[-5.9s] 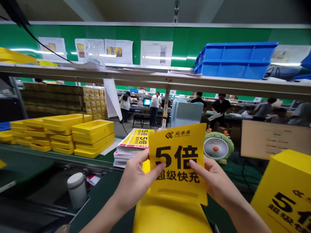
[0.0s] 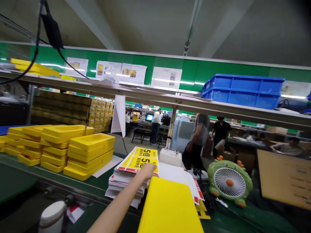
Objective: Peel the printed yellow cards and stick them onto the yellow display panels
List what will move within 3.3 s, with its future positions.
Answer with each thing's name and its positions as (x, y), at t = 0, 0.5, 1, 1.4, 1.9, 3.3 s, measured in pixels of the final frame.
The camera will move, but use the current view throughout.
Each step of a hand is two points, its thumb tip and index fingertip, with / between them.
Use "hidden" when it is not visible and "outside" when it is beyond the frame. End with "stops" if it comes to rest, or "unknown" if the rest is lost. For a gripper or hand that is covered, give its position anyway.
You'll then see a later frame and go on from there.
printed yellow sticker card: (141, 163) (138, 161) (138, 161) (145, 158) (102, 146) (183, 224)
white sticker backing sheet with red edge: (140, 161) (142, 159) (141, 160) (147, 164) (141, 165) (149, 167)
left hand: (160, 168)/(157, 167) (156, 162)/(151, 166) (155, 162)/(151, 166) (138, 148)/(138, 150) (88, 143)/(94, 140) outside

